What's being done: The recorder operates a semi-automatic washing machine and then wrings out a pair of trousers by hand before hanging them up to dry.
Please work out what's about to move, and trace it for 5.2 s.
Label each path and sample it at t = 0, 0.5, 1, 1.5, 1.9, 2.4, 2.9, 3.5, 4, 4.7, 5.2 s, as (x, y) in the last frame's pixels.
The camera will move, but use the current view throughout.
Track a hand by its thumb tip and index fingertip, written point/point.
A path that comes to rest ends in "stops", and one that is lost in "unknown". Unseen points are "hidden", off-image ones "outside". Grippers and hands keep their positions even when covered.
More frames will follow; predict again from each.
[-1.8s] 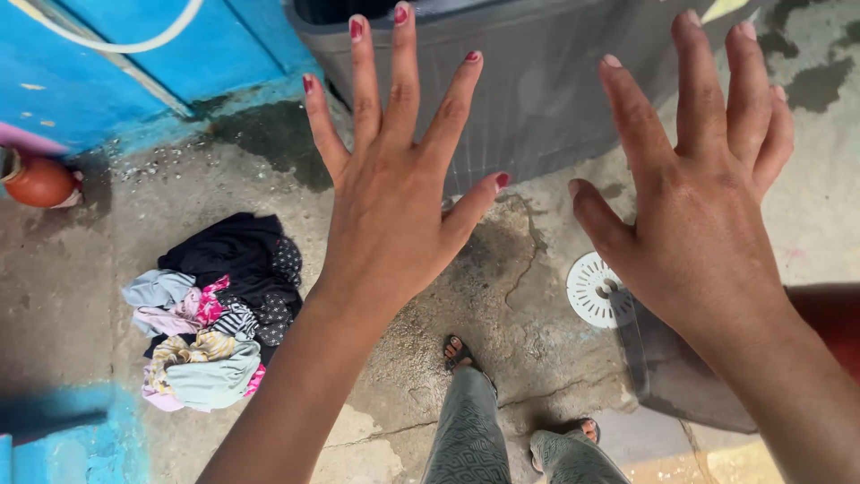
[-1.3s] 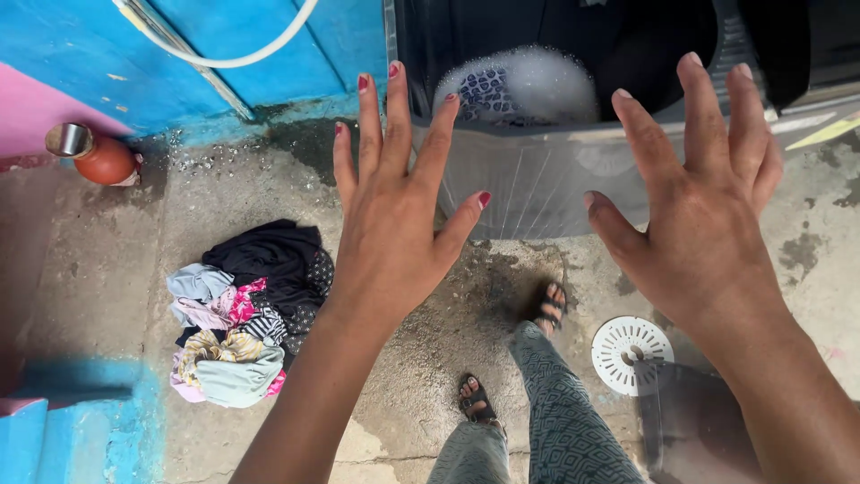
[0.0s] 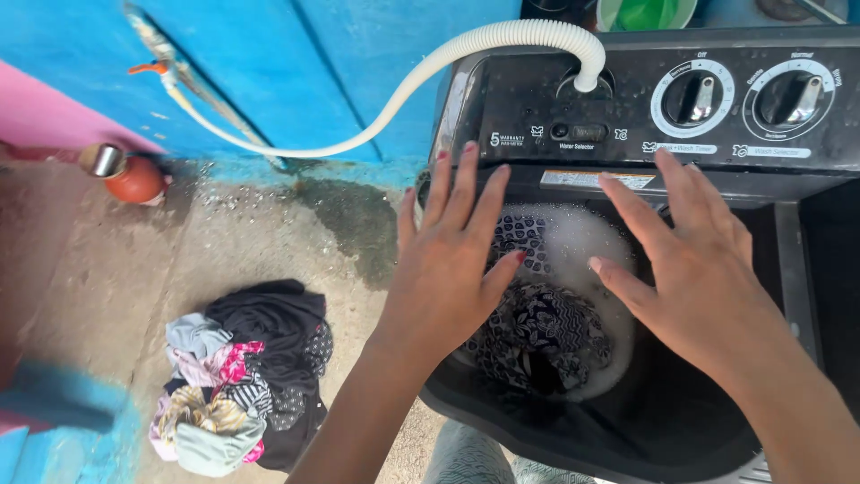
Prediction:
blue and white patterned garment: (548, 333) (548, 333) (541, 318) (536, 336) (566, 334) (647, 279) (659, 287) (665, 253) (745, 173) (571, 313) (571, 313)
left hand: (517, 256)/(497, 168) (542, 226)/(543, 165) (563, 265)/(547, 253) (526, 327)/(498, 302) (553, 372)/(534, 324) (600, 345)/(570, 258) (575, 249)/(565, 237) (691, 168)/(695, 163) outside/(787, 2) (575, 243)/(572, 225) (582, 234)/(580, 193)
right hand: (595, 268)/(607, 185) (605, 261)/(648, 199) (544, 319)/(564, 259) (543, 332)/(534, 304) (596, 310)/(588, 301) (743, 239)/(742, 236) (776, 256)/(793, 245) (641, 304)/(722, 190) (789, 187)/outside (622, 268)/(621, 257) (609, 293)/(607, 244)

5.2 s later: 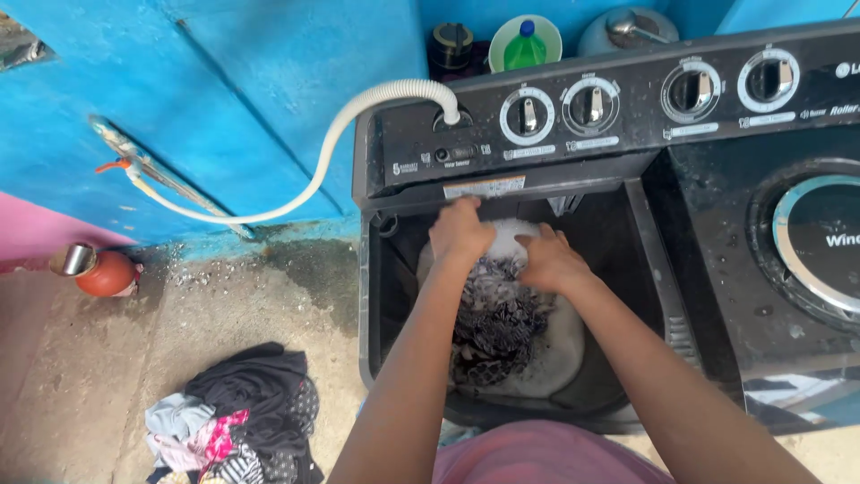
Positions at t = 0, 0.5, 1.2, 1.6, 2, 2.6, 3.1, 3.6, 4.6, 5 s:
left hand: (485, 229)/(477, 197) (483, 143)/(457, 101) (520, 147)/(517, 100) (525, 146)/(521, 106) (535, 140)/(529, 105) (526, 130)/(537, 108) (533, 136)/(533, 108) (597, 188)/(584, 84) outside outside
right hand: (527, 277)/(515, 237) (511, 139)/(500, 88) (527, 136)/(519, 108) (531, 137)/(521, 120) (536, 131)/(526, 118) (539, 127)/(532, 111) (545, 131)/(537, 112) (608, 170)/(682, 123) outside outside

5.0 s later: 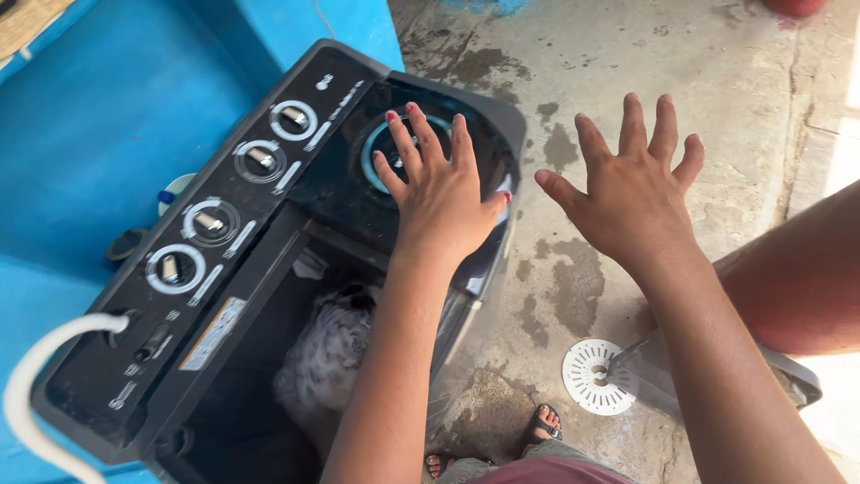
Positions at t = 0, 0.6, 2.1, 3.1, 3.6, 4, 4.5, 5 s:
left hand: (507, 197)/(455, 115) (640, 165)/(608, 74) (637, 197)/(626, 98) (486, 212)/(442, 134) (456, 221)/(404, 154) (438, 234)/(381, 168) (368, 301)/(291, 251) (271, 382)/(179, 342)
right hand: (540, 178)/(583, 120) (684, 157)/(750, 110) (692, 186)/(778, 147) (519, 192)/(562, 135) (478, 201)/(509, 142) (449, 212)/(477, 144) (362, 283)/(371, 208) (253, 372)/(250, 288)

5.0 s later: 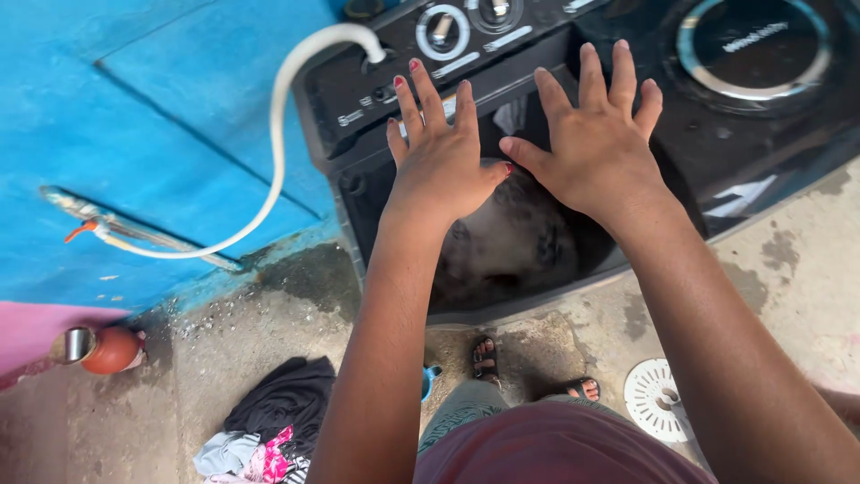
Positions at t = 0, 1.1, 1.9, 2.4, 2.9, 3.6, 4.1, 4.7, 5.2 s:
left hand: (508, 170)/(460, 82) (347, 201)/(274, 150) outside outside unknown
right hand: (508, 149)/(550, 70) (352, 187)/(341, 114) outside outside unknown

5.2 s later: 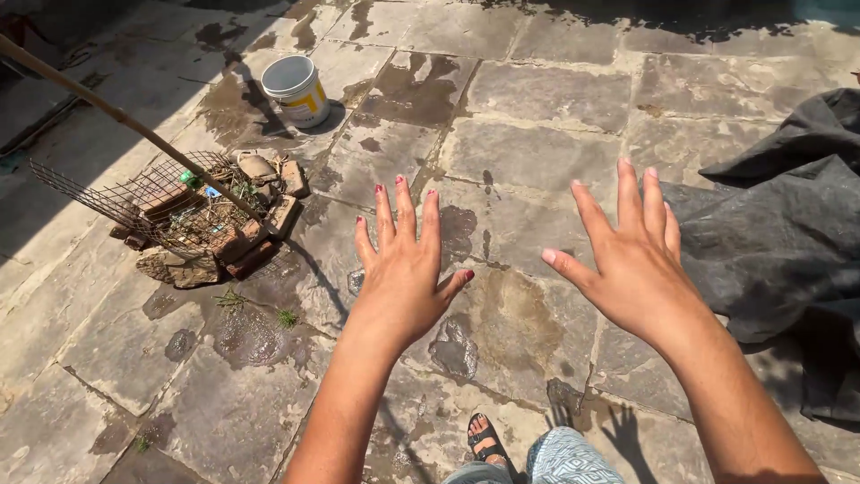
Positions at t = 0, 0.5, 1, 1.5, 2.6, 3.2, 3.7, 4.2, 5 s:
left hand: (473, 274)/(429, 188) (521, 67)/(498, 16) outside outside outside outside outside (253, 47)/(242, 52) (293, 97)/(282, 108)
right hand: (545, 260)/(576, 185) (575, 53)/(594, 6) outside outside outside outside outside (251, 39)/(235, 40) (285, 96)/(284, 101)

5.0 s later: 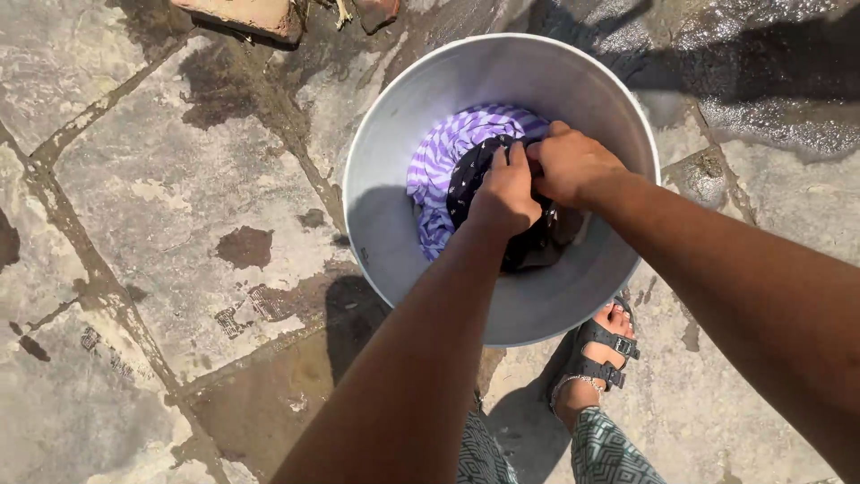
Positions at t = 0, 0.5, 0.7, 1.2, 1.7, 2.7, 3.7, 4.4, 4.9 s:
black trousers: (504, 202) (532, 212) (527, 203) hidden hidden hidden hidden hidden hidden
left hand: (526, 204)/(516, 139) (516, 206)/(521, 164) (514, 221)/(495, 141) unknown
right hand: (531, 176)/(530, 162) (537, 209)/(547, 182) (532, 197)/(539, 158) unknown

